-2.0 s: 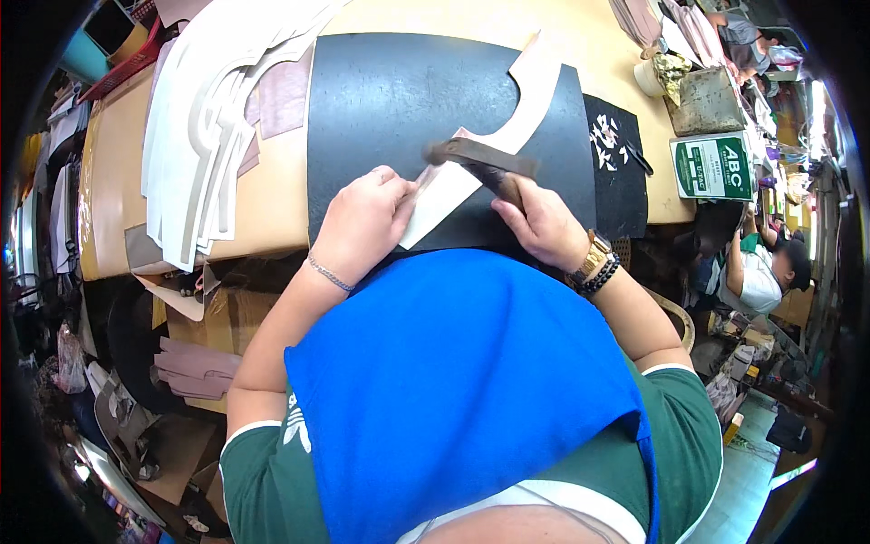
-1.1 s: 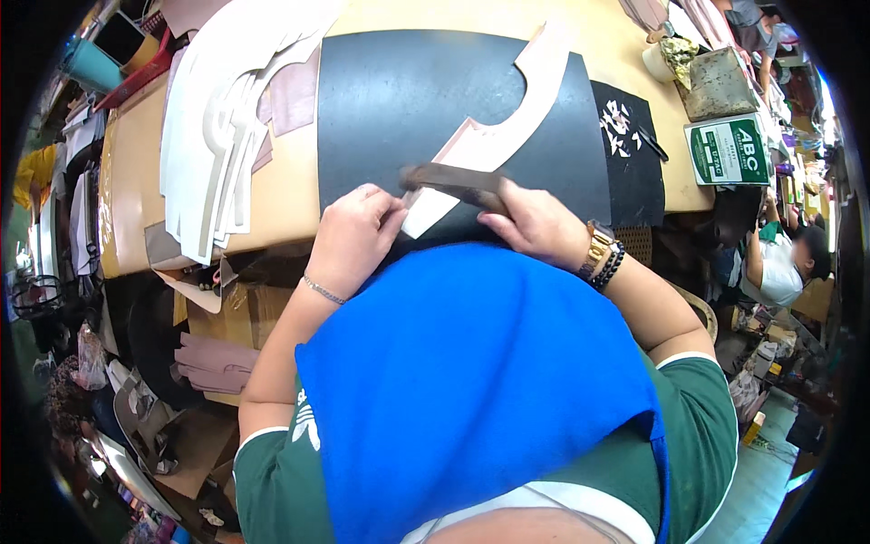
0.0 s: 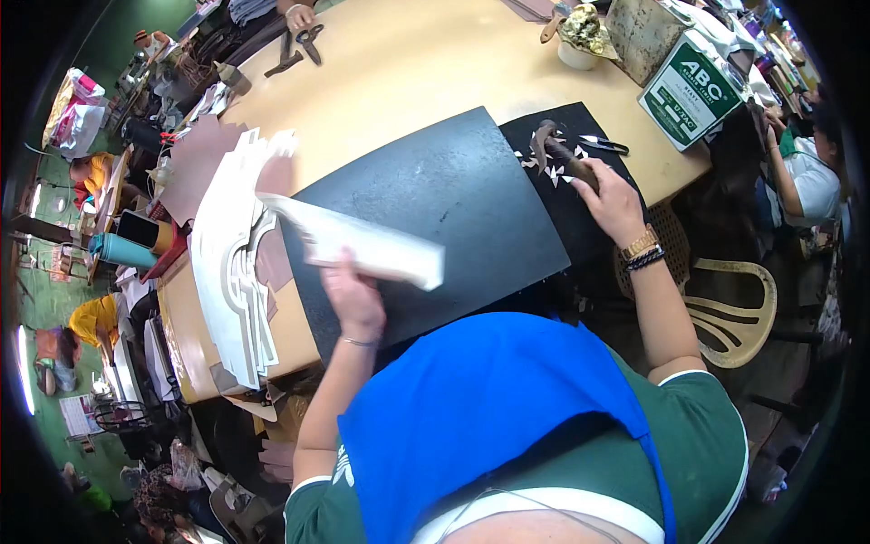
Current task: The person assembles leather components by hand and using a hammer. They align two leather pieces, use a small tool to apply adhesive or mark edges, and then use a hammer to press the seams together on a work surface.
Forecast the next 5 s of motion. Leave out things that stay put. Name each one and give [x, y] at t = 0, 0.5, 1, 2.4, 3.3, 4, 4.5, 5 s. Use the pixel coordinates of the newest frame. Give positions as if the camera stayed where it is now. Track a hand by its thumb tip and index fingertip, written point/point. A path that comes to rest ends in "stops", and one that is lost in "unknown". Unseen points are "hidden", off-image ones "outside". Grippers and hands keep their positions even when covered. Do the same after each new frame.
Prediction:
wooden-handled hammer: [567, 158] [562, 134] [562, 134] [562, 134] [500, 116] [478, 146] [470, 149] [459, 159]
curved pink and white leather piece with folded edges: [351, 242] [417, 230] [448, 256] [471, 220] [431, 203] [417, 225] [407, 246] [398, 250]
left hand: [351, 246]/[356, 233] [394, 254]/[379, 201] [373, 313]/[364, 297] [485, 183]/[491, 177] [448, 146]/[452, 141] [438, 161]/[443, 155] [427, 174]/[433, 166] [415, 193]/[420, 187]
right hand: [573, 181]/[581, 164] [523, 221]/[516, 189] [550, 183]/[518, 172] [527, 167]/[515, 162] [512, 146]/[526, 142] [503, 161]/[522, 159] [497, 169]/[517, 166] [486, 183]/[506, 179]

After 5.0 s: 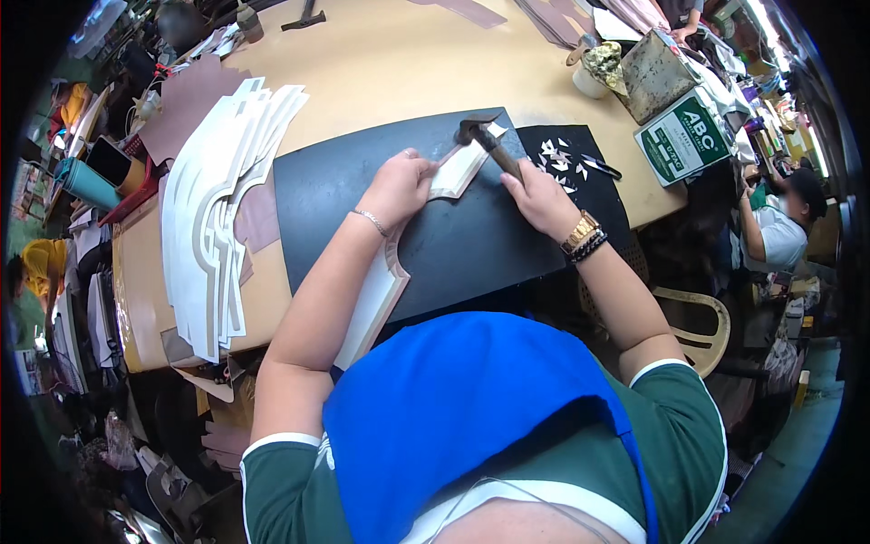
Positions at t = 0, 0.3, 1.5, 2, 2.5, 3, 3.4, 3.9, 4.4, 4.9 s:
wooden-handled hammer: [495, 150] [480, 162] [456, 180] [440, 193] [426, 205] [411, 232] [406, 234] [434, 181] [430, 193] [423, 207]
curved pink and white leather piece with folded edges: [400, 228] [399, 227] [400, 220] [396, 224] [391, 229] [387, 243] [385, 245] [409, 201] [407, 203] [405, 213]
left hand: [429, 175]/[434, 171] [419, 187]/[424, 181] [388, 221]/[392, 211] [375, 241]/[380, 227] [367, 257]/[372, 243] [360, 276]/[365, 261] [357, 291]/[362, 275] [389, 221]/[391, 208] [379, 240]/[383, 224] [372, 258]/[375, 243]
right hand: [502, 179]/[518, 180] [493, 192]/[510, 191] [471, 210]/[489, 206] [460, 224]/[478, 218] [451, 235]/[469, 226] [445, 253]/[463, 242] [441, 258]/[457, 245] [465, 208]/[483, 202] [461, 216]/[480, 210] [456, 228]/[473, 220]

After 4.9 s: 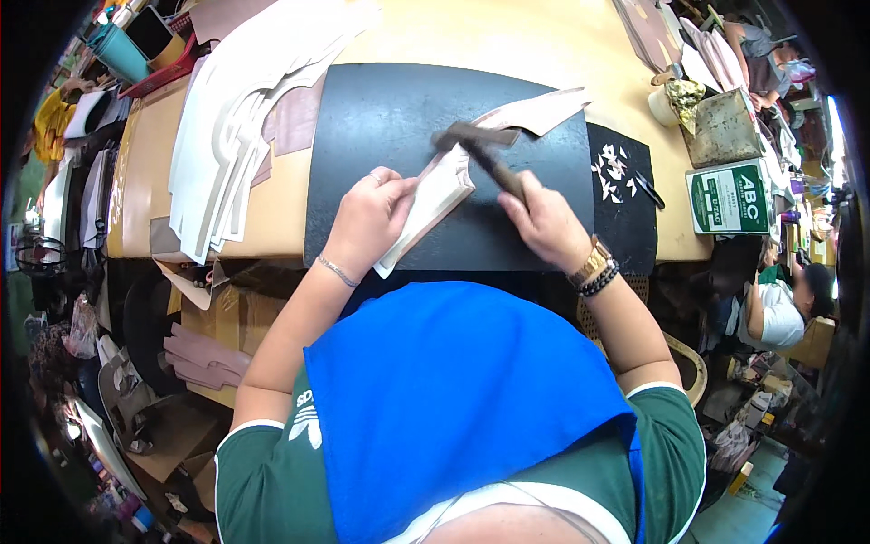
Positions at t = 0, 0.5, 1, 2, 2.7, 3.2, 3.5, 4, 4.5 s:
wooden-handled hammer: [487, 159] [479, 165] [470, 168] [438, 222] [428, 231] [417, 245] [414, 243] [621, 201] [626, 215]
curved pink and white leather piece with folded edges: [457, 160] [451, 166] [447, 172] [441, 164] [439, 170] [440, 164] [472, 142] [492, 135] [485, 138]
left hand: [406, 196]/[415, 181] [398, 212]/[405, 197] [384, 233]/[389, 213] [364, 257]/[366, 244] [376, 267]/[333, 209] [379, 269]/[314, 200] [378, 270]/[301, 200] [430, 232]/[414, 171] [457, 204]/[448, 160]
right hand: [504, 194]/[522, 192] [493, 204]/[511, 200] [482, 211]/[502, 207] [462, 252]/[478, 238] [451, 268]/[454, 244] [444, 275]/[454, 253] [445, 266]/[454, 246] [620, 225]/[632, 219] [524, 211]/[532, 201]

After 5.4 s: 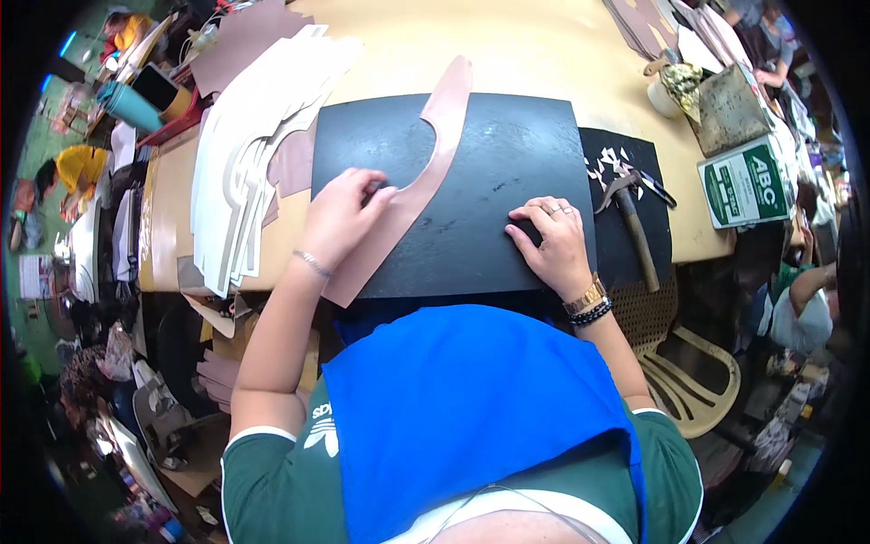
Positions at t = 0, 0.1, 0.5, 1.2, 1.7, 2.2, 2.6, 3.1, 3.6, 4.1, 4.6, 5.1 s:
curved pink and white leather piece with folded edges: [421, 188] [430, 182] [381, 182] [236, 417] [214, 383] stops
curved white leather piece with beige strip: [223, 144] [223, 144] [223, 144] [223, 144] [223, 144] [223, 144] [215, 145] [356, 168] [315, 147] [448, 190] [472, 184] [491, 142]
left hand: [390, 190]/[382, 181] [417, 180]/[404, 169] [353, 157]/[355, 146] [239, 394]/[238, 390] [209, 379]/[207, 376] [232, 176]/[212, 169] [212, 168]/[211, 164] [328, 151]/[332, 122] [343, 102]/[355, 77] [522, 143]/[516, 133] [526, 151]/[520, 130] [486, 179]/[483, 165]
right hand: [514, 229]/[519, 218] [514, 227]/[520, 216] [518, 225]/[521, 213] [520, 218]/[522, 208] [521, 221]/[523, 212] [516, 225]/[520, 217] [514, 228]/[519, 218] [477, 228]/[472, 210] [568, 185]/[531, 186] [555, 140]/[554, 131] [580, 124]/[576, 118] [656, 178]/[654, 176]

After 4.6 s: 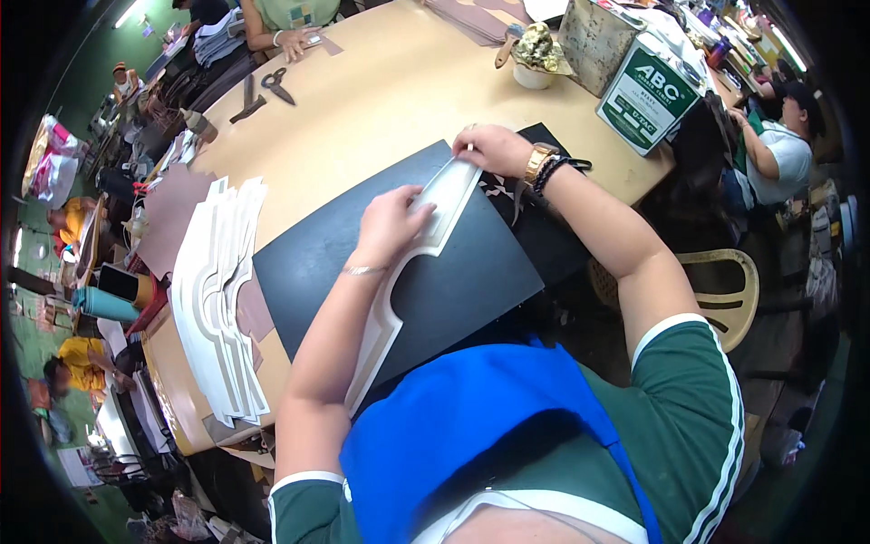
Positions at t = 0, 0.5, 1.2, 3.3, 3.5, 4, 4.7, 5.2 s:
curved white leather piece with beige strip: [401, 258] [391, 221] [370, 239] [374, 276] [375, 274] [379, 274] [370, 272] [373, 255]
small black thread snips: [578, 163] [563, 153] [442, 264] [404, 256] [389, 251] [390, 251] [408, 194] [462, 164]
left hand: [428, 208]/[417, 190] [403, 254]/[398, 241] [397, 251]/[390, 240] [345, 239]/[338, 230] [351, 238]/[346, 231] [354, 238]/[347, 230] [320, 241]/[331, 230] [364, 245]/[353, 223]
right hand: [465, 153]/[459, 149] [562, 153]/[561, 151] [432, 240]/[427, 266] [392, 229]/[392, 251] [376, 233]/[376, 258] [375, 230]/[364, 251] [388, 207]/[387, 214] [450, 174]/[455, 165]

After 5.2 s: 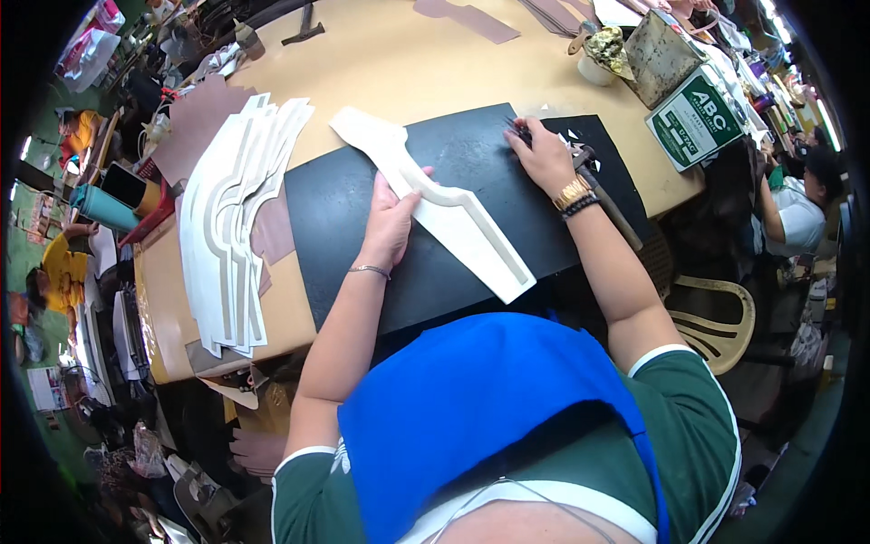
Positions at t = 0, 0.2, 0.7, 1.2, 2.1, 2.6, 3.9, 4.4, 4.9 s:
curved white leather piece with beige strip: [421, 193] [415, 190] [420, 199] [418, 199] [421, 199] [424, 202] [390, 207] [401, 213] [407, 208]
small black thread snips: [521, 131] [503, 175] [473, 204] [472, 201] [472, 202] [465, 202] [442, 207] [472, 185] [469, 181]
left hand: [416, 180]/[406, 158] [407, 172]/[410, 162] [419, 183]/[423, 176] [415, 180]/[420, 172] [418, 181]/[422, 173] [421, 183]/[426, 177] [378, 159]/[382, 144] [409, 174]/[411, 154] [413, 177]/[416, 157]
right hand: [510, 135]/[514, 129] [503, 171]/[497, 181] [460, 196]/[471, 218] [458, 193]/[473, 217] [459, 193]/[476, 215] [460, 194]/[478, 215] [432, 208]/[442, 218] [462, 173]/[468, 202] [457, 169]/[467, 196]

